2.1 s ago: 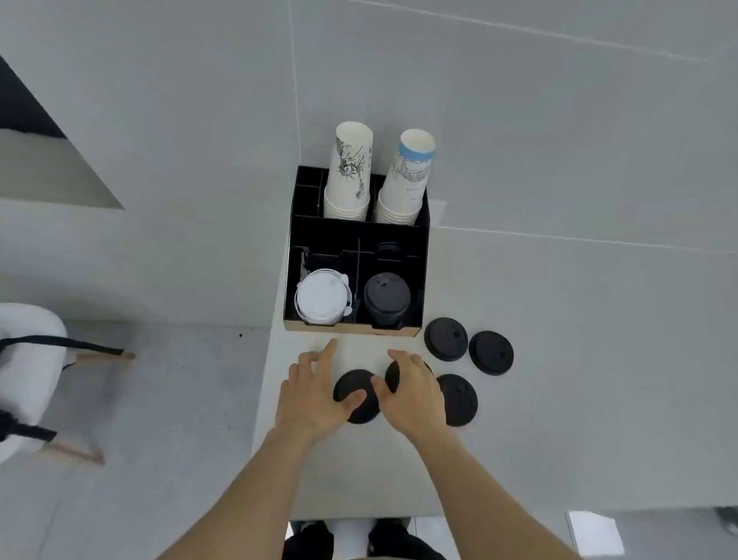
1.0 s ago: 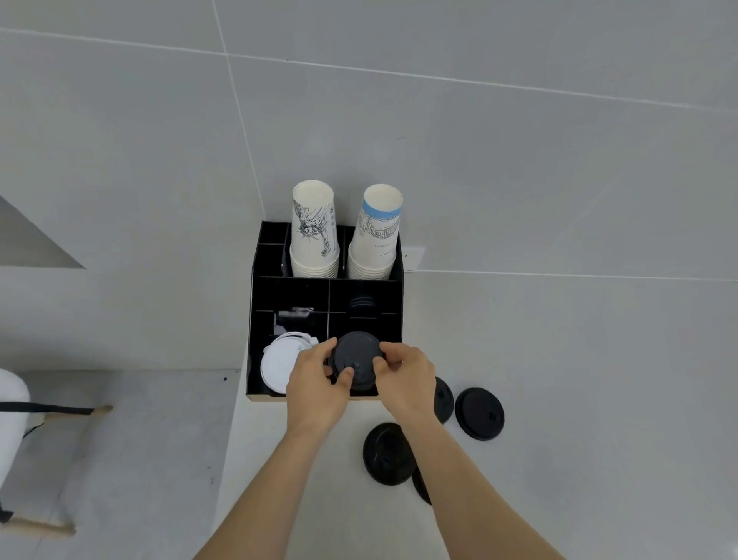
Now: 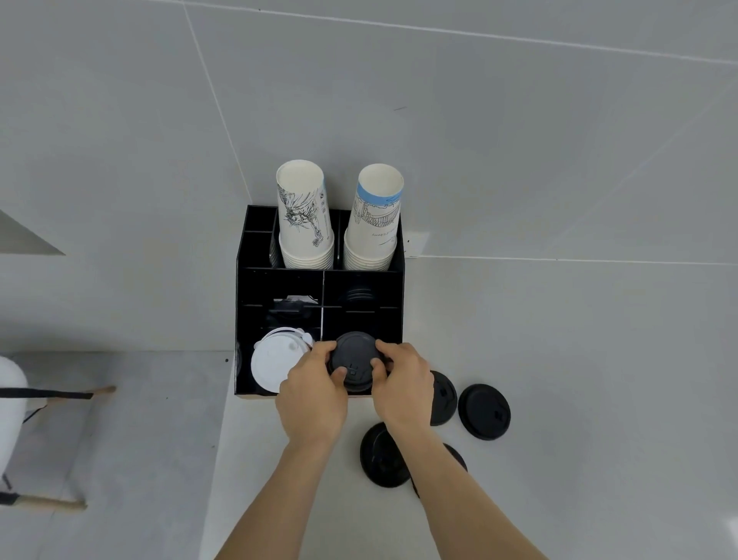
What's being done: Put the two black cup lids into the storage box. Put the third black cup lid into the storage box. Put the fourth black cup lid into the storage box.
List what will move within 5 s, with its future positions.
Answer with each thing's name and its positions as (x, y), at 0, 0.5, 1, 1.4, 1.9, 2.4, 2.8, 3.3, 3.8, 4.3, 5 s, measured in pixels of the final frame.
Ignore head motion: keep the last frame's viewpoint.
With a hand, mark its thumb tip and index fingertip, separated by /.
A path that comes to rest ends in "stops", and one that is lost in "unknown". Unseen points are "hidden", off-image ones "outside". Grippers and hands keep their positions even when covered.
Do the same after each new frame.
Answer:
black cup lid: (386, 454) (386, 454) (390, 447) (369, 379) (355, 353) (357, 357) (356, 359) (359, 361) (359, 360) (359, 360) hidden
black cup lid: (439, 472) (439, 472) (439, 472) (439, 472) (439, 472) (439, 472) (439, 472) (439, 472) (439, 472) (442, 448) (355, 353)
left hand: (339, 365)/(333, 345) (348, 401)/(347, 392) (385, 455)/(372, 429) (360, 386)/(345, 361) (351, 364)/(333, 336) (356, 373)/(333, 343) (354, 376)/(332, 342) (356, 374)/(333, 340) (448, 473)/(426, 430) (445, 456)/(430, 420) (353, 363)/(335, 332)
right hand: (378, 358)/(380, 339) (415, 401)/(410, 393) (403, 448)/(406, 427) (392, 373)/(390, 358) (368, 357)/(380, 332) (371, 365)/(378, 338) (376, 368)/(380, 345) (421, 370)/(419, 353) (473, 468)/(483, 446) (470, 453)/(472, 435) (378, 355)/(376, 340)

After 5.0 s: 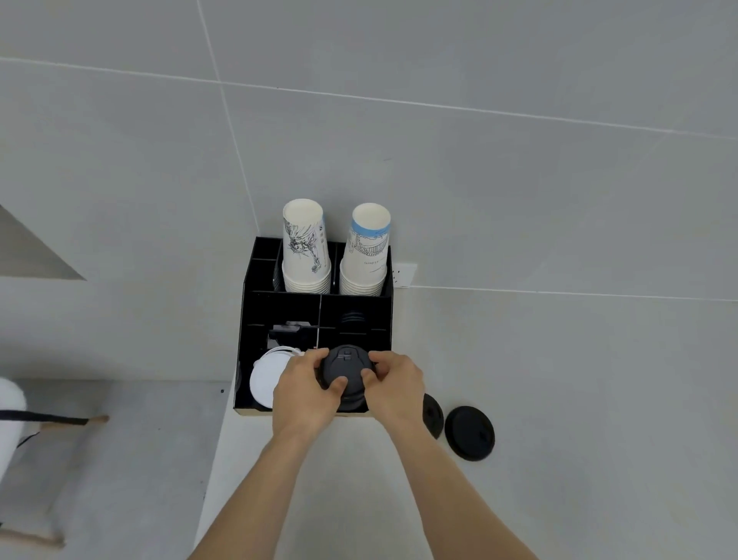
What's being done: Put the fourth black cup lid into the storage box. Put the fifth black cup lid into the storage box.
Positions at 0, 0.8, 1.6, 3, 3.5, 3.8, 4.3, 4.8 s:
black cup lid: (426, 417) (426, 417) (422, 418) (346, 371) (349, 374) stops
left hand: (345, 378)/(329, 350) (341, 379)/(329, 354) (422, 442)/(404, 422) (339, 380)/(325, 356) (343, 384)/(326, 359) (343, 379)/(324, 349) (475, 400)/(459, 369) (499, 455)/(463, 410)
right hand: (367, 369)/(365, 356) (371, 370)/(366, 358) (437, 414)/(433, 383) (364, 372)/(363, 359) (370, 377)/(373, 361) (388, 368)/(388, 355) (495, 403)/(499, 389) (491, 442)/(495, 420)

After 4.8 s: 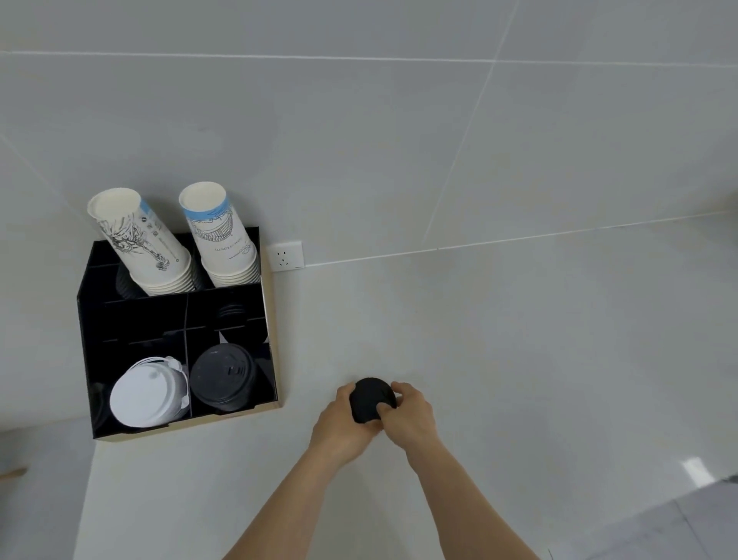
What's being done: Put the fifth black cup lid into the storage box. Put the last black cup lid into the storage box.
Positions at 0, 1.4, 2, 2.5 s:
black cup lid: (372, 400) (231, 371) (230, 374) (223, 373)
left hand: (386, 420)/(357, 382) (216, 385)/(199, 361) (212, 386)/(193, 360) (199, 382)/(176, 351)
right hand: (384, 409)/(392, 385) (235, 366)/(230, 369) (236, 370)/(237, 358) (237, 362)/(253, 335)

